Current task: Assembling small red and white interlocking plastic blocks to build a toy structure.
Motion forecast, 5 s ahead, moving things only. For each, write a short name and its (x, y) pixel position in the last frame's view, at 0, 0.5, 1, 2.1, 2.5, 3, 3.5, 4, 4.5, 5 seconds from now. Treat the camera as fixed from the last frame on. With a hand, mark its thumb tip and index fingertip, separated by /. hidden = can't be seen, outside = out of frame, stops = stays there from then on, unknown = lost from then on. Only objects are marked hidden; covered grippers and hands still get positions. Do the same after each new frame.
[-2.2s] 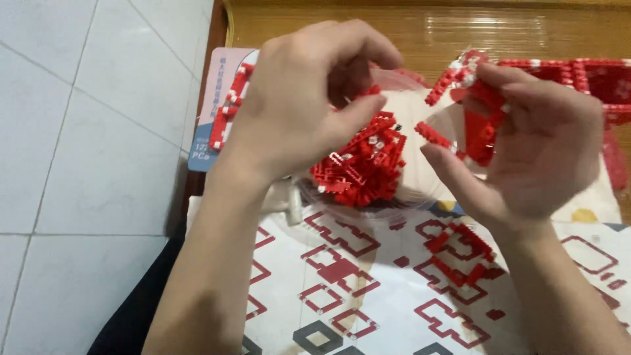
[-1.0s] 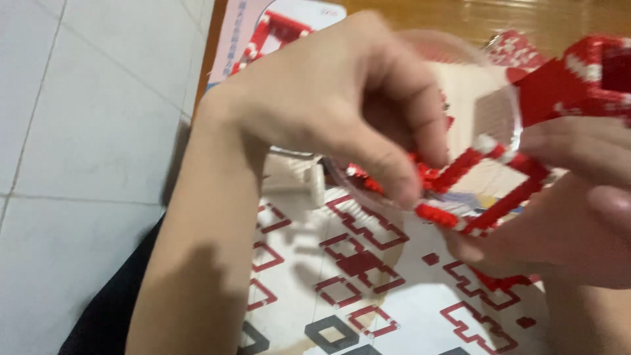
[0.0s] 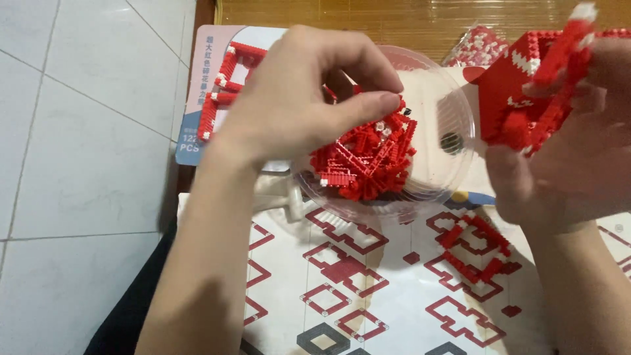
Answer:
red and white square block frame: (548, 84) (554, 80) (532, 86) (491, 51) (502, 46) (512, 41) (507, 46) (505, 52) (527, 59) (565, 70)
left hand: (395, 104)/(397, 102) (352, 128)/(368, 138) (381, 139)/(379, 153) (397, 142)/(397, 164) (407, 121)/(382, 140) (383, 128)/(402, 118) (376, 140)/(399, 132) (382, 156)/(397, 145) (443, 82)/(451, 60) (383, 123)/(398, 118)
right hand: (491, 132)/(574, 72) (496, 133)/(604, 74) (485, 126)/(611, 58) (470, 97)/(576, 15) (474, 94)/(589, 10) (492, 86)/(599, 2) (485, 95)/(596, 5) (474, 98)/(608, 2) (481, 87)/(612, 2) (550, 88)/(610, 6)

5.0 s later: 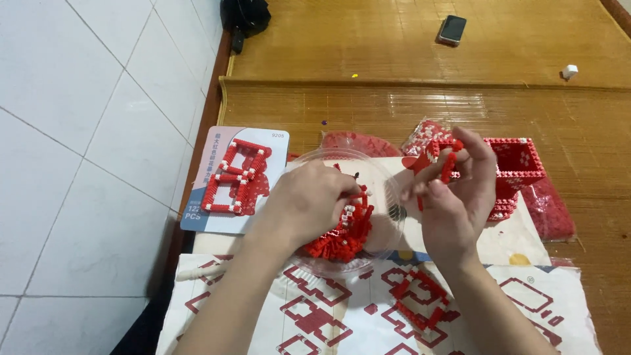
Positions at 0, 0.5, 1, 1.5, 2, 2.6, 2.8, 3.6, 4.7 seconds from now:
red and white square block frame: (439, 168) (438, 167) (438, 169) (435, 165) (434, 168) (436, 185) (436, 180) (437, 182) (392, 227)
left hand: (343, 196)/(355, 193) (333, 193)/(347, 199) (353, 195)/(367, 180) (356, 190)/(355, 195) (358, 191)/(345, 206) (340, 186)/(350, 184) (324, 181)/(339, 184) (332, 171)/(335, 172) (361, 213)/(363, 197)
right hand: (431, 178)/(455, 135) (400, 174)/(446, 147) (402, 168)/(445, 141) (404, 167)/(447, 137) (409, 167)/(448, 137) (446, 170)/(428, 160) (448, 177)/(435, 160) (434, 178)/(428, 160) (452, 201)/(403, 189)

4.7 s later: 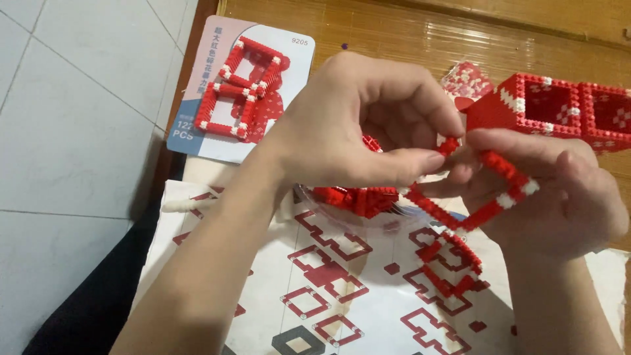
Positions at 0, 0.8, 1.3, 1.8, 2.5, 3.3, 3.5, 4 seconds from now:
red and white square block frame: (471, 187) (430, 195) (422, 169) (478, 157) (560, 195) (538, 207) (517, 206) (463, 187)
left hand: (444, 163)/(456, 139) (408, 195)/(407, 164) (418, 165)/(412, 125) (450, 152)/(443, 118) (338, 183)/(351, 153) (375, 126)/(348, 142) (366, 132)/(375, 97) (434, 128)/(444, 111)

